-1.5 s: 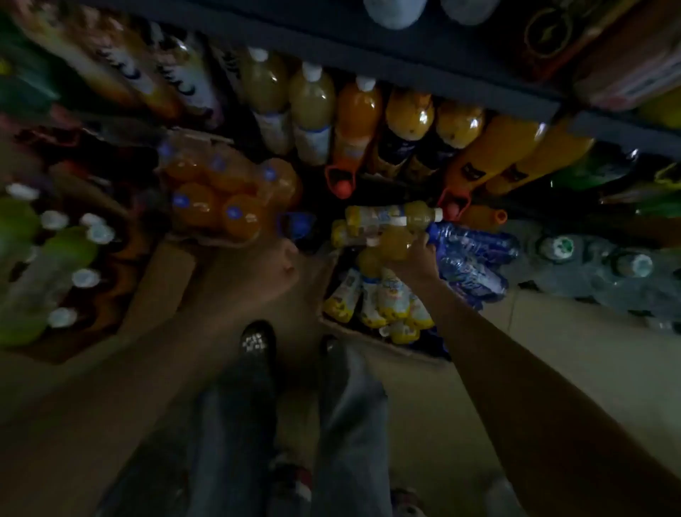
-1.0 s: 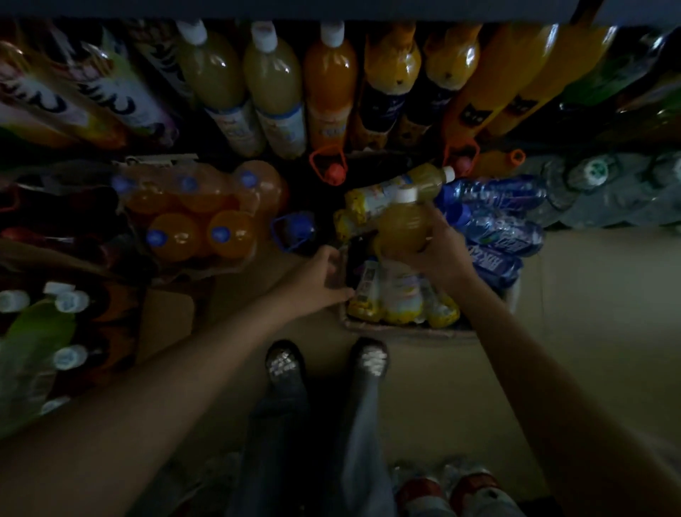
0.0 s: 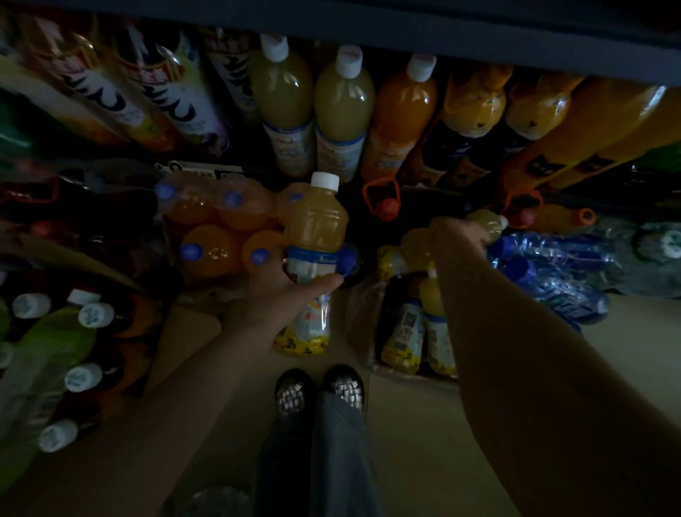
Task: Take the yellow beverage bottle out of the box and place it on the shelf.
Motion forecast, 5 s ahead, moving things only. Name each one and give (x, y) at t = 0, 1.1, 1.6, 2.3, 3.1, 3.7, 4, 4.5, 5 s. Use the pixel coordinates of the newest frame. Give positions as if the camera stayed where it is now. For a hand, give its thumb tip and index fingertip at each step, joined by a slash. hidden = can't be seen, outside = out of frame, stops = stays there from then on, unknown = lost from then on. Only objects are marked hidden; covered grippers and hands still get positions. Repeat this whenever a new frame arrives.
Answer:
yellow drink bottle with white cap: hidden hidden hidden hidden (506, 332) (506, 332) (482, 313) (409, 321) (331, 309)
yellow drink bottle with white cap: (437, 325) (437, 325) (437, 325) (437, 325) (437, 325) (437, 325) (437, 325) (437, 325) (444, 300)

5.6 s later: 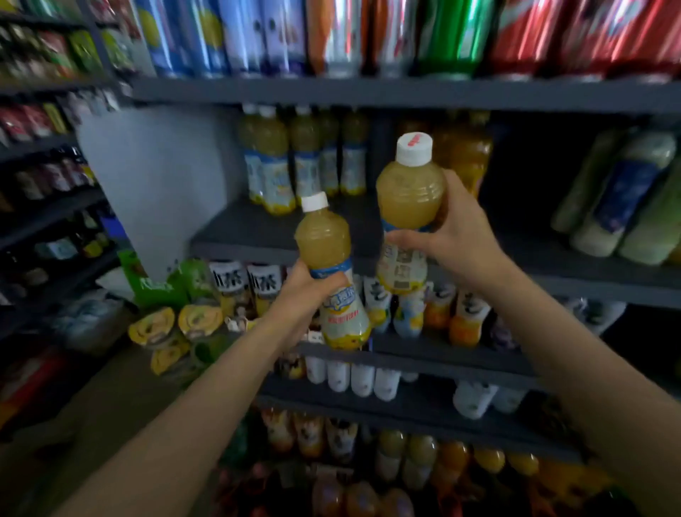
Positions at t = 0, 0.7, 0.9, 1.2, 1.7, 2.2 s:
yellow drink bottle with white cap: (332, 272) (286, 185) (291, 184) (292, 183) (304, 169) hidden
yellow drink bottle with white cap: (408, 213) (346, 185) (341, 178) (337, 166) (338, 164) hidden
left hand: (348, 278)/(342, 256) (303, 190)/(289, 173) (308, 196)/(288, 177) (308, 229)/(277, 211) (314, 207)/(283, 189) (397, 385)/(397, 368)
right hand: (385, 234)/(416, 176) (336, 228)/(355, 208) (329, 210)/(351, 191) (330, 199)/(358, 178) (358, 215)/(362, 196) (466, 348)/(462, 334)

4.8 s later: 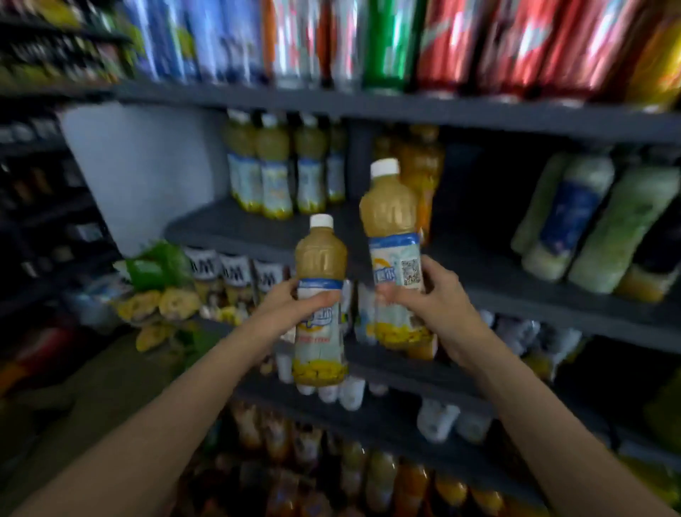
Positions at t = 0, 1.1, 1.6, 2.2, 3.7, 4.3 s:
yellow drink bottle with white cap: (320, 301) (229, 179) (239, 168) stops
yellow drink bottle with white cap: (394, 256) (292, 178) (280, 168) stops
yellow drink bottle with white cap: outside outside outside outside (402, 405) (213, 182)
left hand: (340, 289)/(331, 284) (246, 208)/(231, 190) (236, 208)/(227, 197) outside (414, 469)/(416, 437) (224, 215)/(208, 200)
right hand: (374, 290)/(384, 266) (286, 201)/(314, 194) (306, 227)/(318, 208) outside (432, 393)/(433, 361) (251, 219)/(267, 187)

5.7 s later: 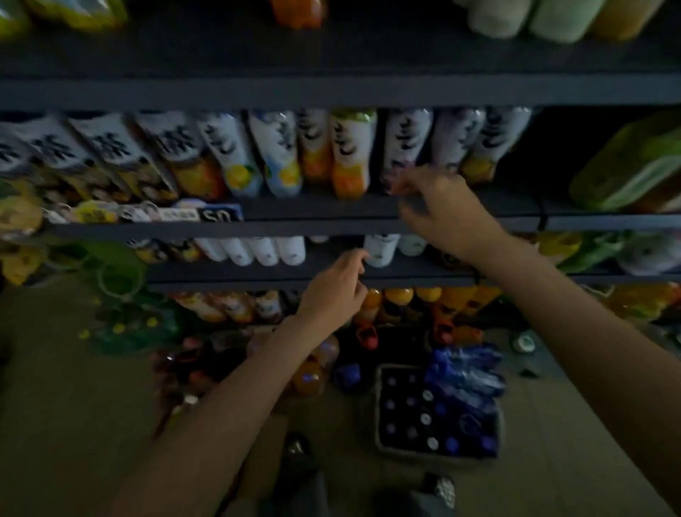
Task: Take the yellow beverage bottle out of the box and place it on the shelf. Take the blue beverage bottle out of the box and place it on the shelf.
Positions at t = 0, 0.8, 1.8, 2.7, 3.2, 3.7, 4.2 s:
blue drink bottle with blue cap: (468, 378) (468, 378) (449, 371) (487, 361) outside outside outside
blue drink bottle with blue cap: (464, 398) (464, 398) (464, 398) (565, 364) outside outside outside
left hand: (363, 278)/(367, 253) (436, 379)/(431, 366) (472, 379)/(455, 369) (523, 376)/(504, 361) outside outside outside
right hand: (401, 202)/(397, 191) (473, 388)/(479, 357) (456, 353)/(456, 358) (550, 371)/(557, 369) outside outside outside

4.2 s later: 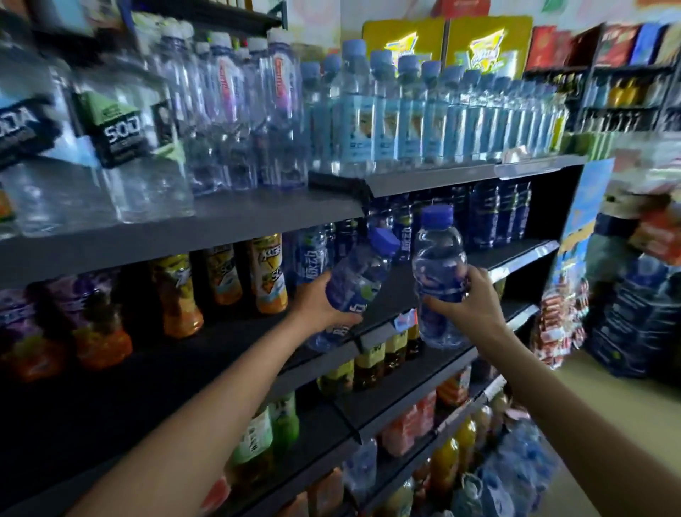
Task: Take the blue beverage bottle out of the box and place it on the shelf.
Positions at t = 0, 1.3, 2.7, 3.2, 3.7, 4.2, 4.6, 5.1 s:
blue drink bottle with blue cap: (351, 290) (344, 246) hidden hidden hidden hidden hidden hidden
blue drink bottle with blue cap: (439, 277) (390, 228) hidden hidden hidden hidden hidden hidden
left hand: (368, 321)/(342, 285) (366, 272)/(337, 271) unknown
right hand: (421, 299)/(444, 277) (392, 261)/(386, 257) unknown

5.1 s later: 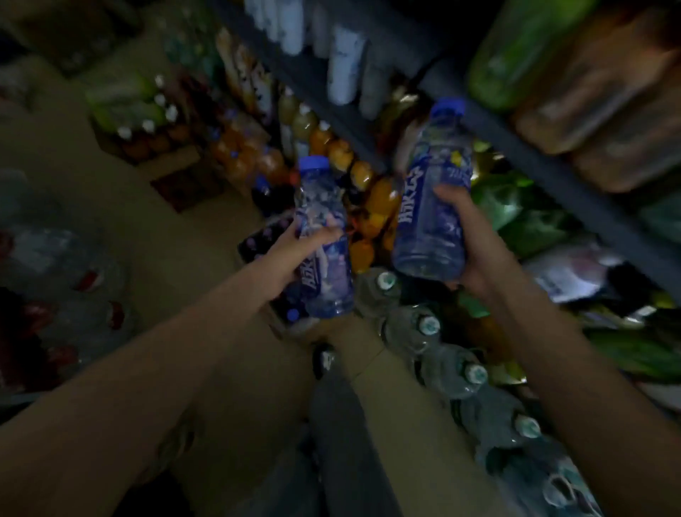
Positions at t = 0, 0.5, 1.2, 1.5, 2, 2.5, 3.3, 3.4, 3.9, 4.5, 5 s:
blue drink bottle with blue cap: (290, 290) (290, 290) (290, 290) (290, 290) (290, 290) (290, 290) (290, 290) (290, 290) (290, 290) (290, 290) (280, 278)

